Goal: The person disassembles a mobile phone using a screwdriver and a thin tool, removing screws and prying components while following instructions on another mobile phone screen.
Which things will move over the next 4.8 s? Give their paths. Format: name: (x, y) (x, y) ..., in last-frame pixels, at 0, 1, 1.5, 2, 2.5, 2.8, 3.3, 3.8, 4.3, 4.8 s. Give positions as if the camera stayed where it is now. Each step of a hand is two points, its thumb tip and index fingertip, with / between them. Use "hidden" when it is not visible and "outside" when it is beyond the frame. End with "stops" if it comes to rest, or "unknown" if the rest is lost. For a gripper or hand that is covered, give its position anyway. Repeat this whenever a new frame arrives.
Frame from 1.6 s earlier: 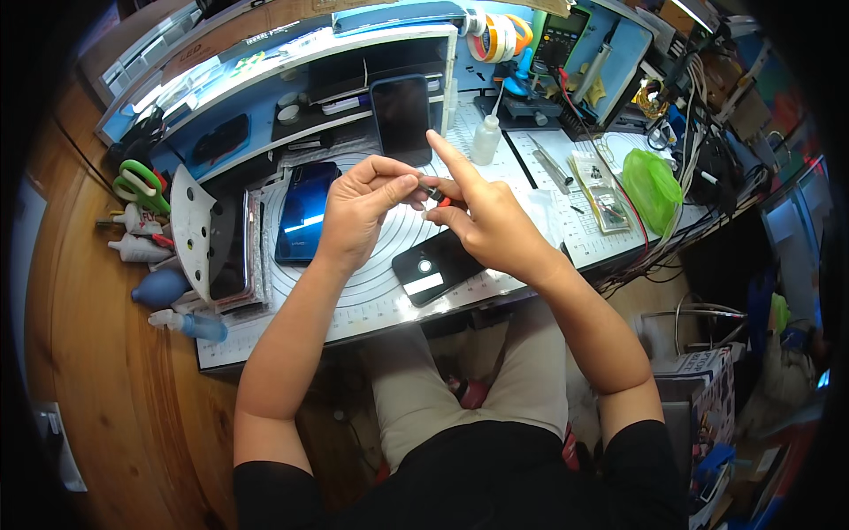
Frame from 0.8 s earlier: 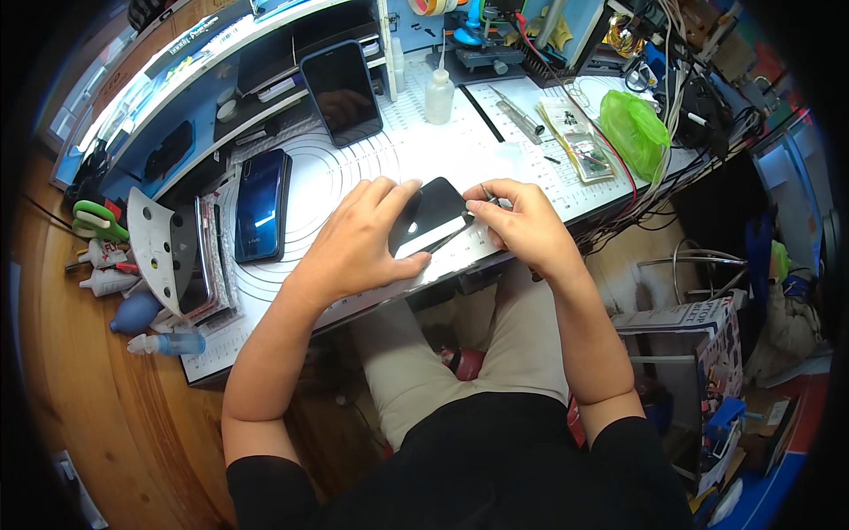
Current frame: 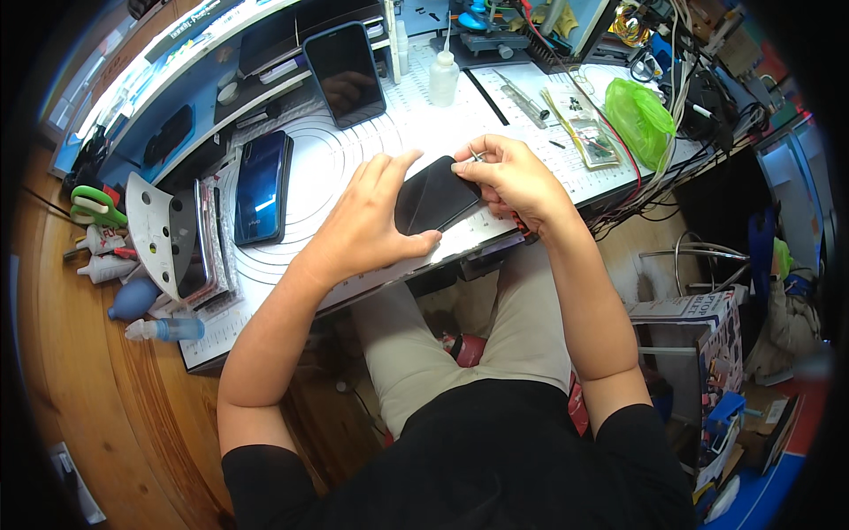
orange and black screwdriver: (507, 201) (507, 298) (517, 348) (520, 156) (584, 154) (538, 146) (583, 98) (587, 76) (501, 144) (491, 156)
black smartphone: (428, 201) (404, 200) (403, 197) (399, 199) (407, 199) (410, 199) (409, 201) (412, 197) (406, 197) (404, 197)
small clear plastic bag: (505, 152) (505, 152) (505, 152) (505, 152) (505, 152) (528, 163) (535, 114) hidden hidden hidden
left hand: (428, 235)/(418, 155) (388, 172)/(387, 173) (378, 186)/(384, 174) (375, 182)/(380, 169) stops
right hand: (457, 167)/(459, 165) (504, 304)/(499, 282) (519, 350)/(490, 333) (487, 187)/(570, 96) (563, 161)/(569, 155) (528, 191)/(523, 127) (557, 113)/(564, 102) (584, 81)/(576, 66) (507, 141)/(501, 137) (492, 148)/(482, 138)

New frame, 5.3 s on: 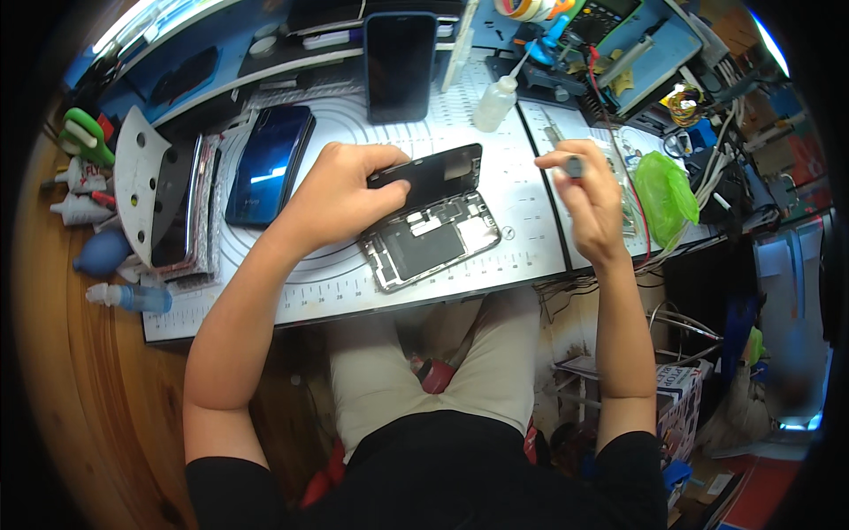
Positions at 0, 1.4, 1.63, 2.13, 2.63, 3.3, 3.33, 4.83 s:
orange and black screwdriver: (573, 170) (468, 190) (458, 185) (456, 186) (458, 188) (461, 191) (462, 191) (567, 157)
right hand: (560, 178)/(545, 162) (452, 201)/(474, 137) (449, 196)/(452, 142) (445, 196)/(453, 135) (444, 202)/(452, 137) (447, 210)/(459, 144) (446, 212)/(460, 144) (551, 157)/(552, 150)

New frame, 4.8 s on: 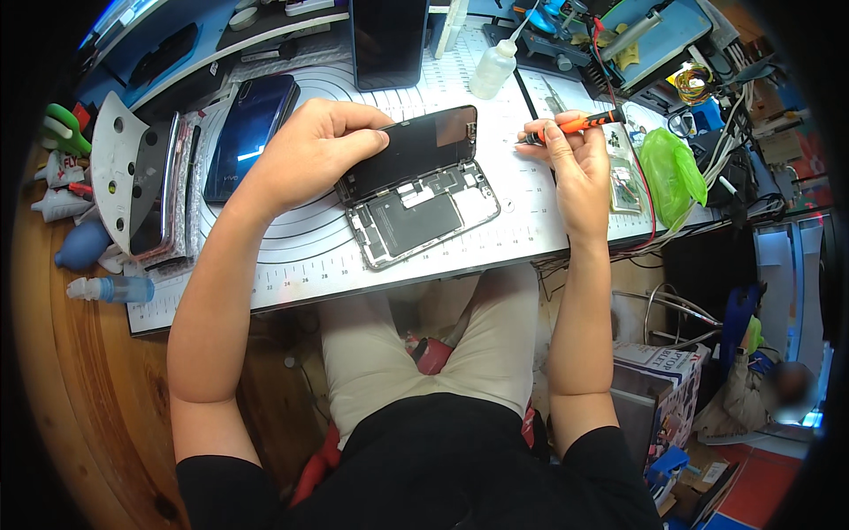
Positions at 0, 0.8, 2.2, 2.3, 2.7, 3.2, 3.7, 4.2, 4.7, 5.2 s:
orange and black screwdriver: (570, 126) (583, 129) (450, 157) (444, 157) (426, 164) (420, 162) (417, 162) (413, 159) (430, 159) (570, 123)
black smartphone: (414, 189) (417, 189) (410, 190) (409, 190) (402, 193) (399, 196) (399, 195) (398, 195) (402, 191) (412, 187)
left hand: (381, 141)/(395, 142) (379, 140)/(395, 139) (381, 139)/(394, 136) (381, 138)/(395, 137) (380, 133)/(395, 143) (377, 130)/(390, 136) (373, 128)/(389, 134) (374, 125)/(386, 138) (373, 127)/(394, 130) (367, 131)/(386, 133)
right hand: (553, 125)/(555, 118) (569, 122)/(568, 123) (427, 188)/(481, 98) (421, 190)/(462, 101) (409, 190)/(428, 109) (412, 173)/(429, 98) (409, 177)/(420, 104) (408, 179)/(413, 100) (421, 194)/(439, 96) (534, 134)/(569, 91)

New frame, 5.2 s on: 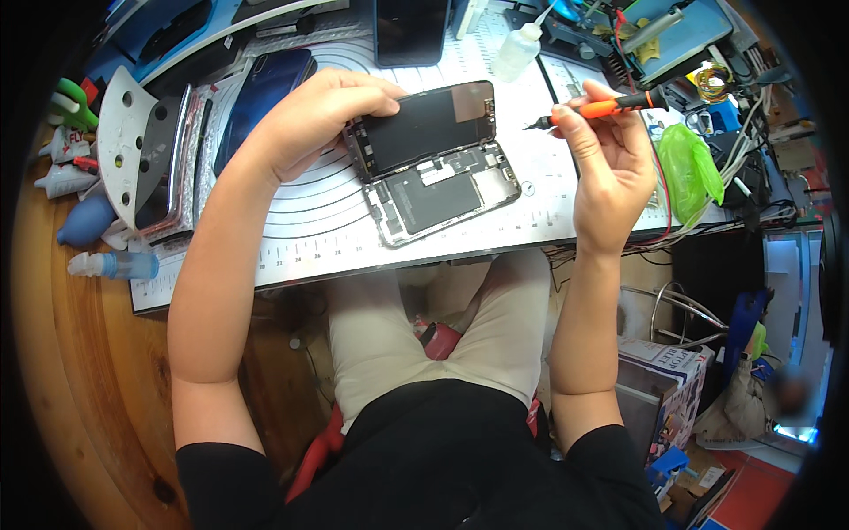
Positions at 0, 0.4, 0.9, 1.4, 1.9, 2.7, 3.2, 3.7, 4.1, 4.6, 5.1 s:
orange and black screwdriver: (596, 110) (596, 115) (608, 121) (508, 125) (500, 123) (476, 115) (473, 110) (478, 113) (483, 121) (578, 109) (604, 110)
right hand: (559, 118)/(595, 78) (582, 112)/(586, 104) (587, 115)/(599, 103) (479, 148)/(550, 74) (477, 146)/(545, 71) (459, 126)/(484, 58) (462, 126)/(482, 56) (464, 133)/(488, 58) (459, 152)/(498, 64) (544, 122)/(596, 74) (589, 104)/(593, 102)

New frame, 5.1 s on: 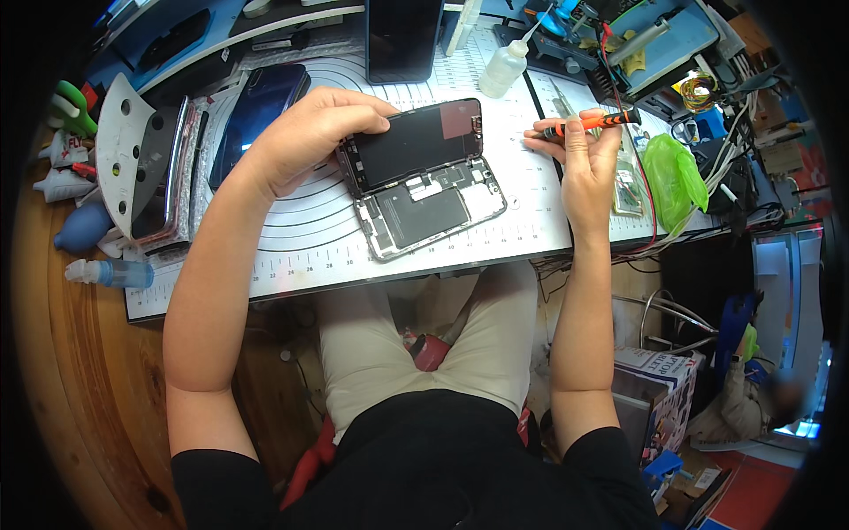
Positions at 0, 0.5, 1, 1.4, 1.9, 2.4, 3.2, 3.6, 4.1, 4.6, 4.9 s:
orange and black screwdriver: (588, 123) (596, 128) (556, 143) (530, 149) (512, 153) (483, 148) (488, 143) (478, 141) (479, 141) (501, 136) (592, 119)
right hand: (574, 118)/(577, 116) (589, 121)/(586, 121) (538, 151)/(614, 107) (508, 165)/(580, 109) (493, 168)/(558, 109) (463, 163)/(495, 99) (489, 148)/(506, 92) (462, 151)/(487, 92) (462, 155)/(486, 89) (476, 167)/(537, 83) (563, 120)/(576, 102)

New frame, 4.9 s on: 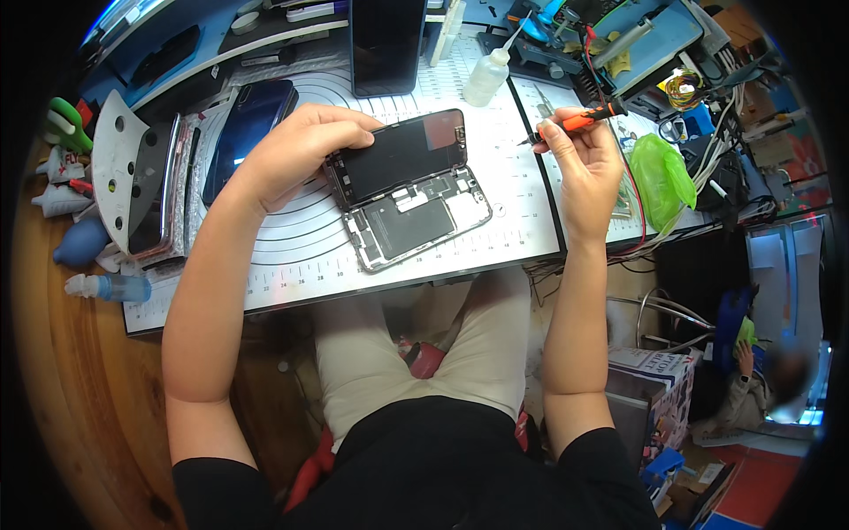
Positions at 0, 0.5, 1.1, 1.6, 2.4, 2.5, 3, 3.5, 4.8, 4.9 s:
orange and black screwdriver: (574, 123) (568, 126) (533, 131) (509, 138) (487, 139) (481, 140) (461, 129) (462, 126) (467, 131) (472, 133)
right hand: (546, 126)/(558, 107) (552, 118)/(553, 120) (509, 143)/(583, 89) (479, 155)/(544, 96) (464, 161)/(520, 95) (458, 161)/(509, 94) (444, 144)/(467, 79) (449, 134)/(469, 76) (443, 159)/(485, 79) (443, 162)/(491, 81)

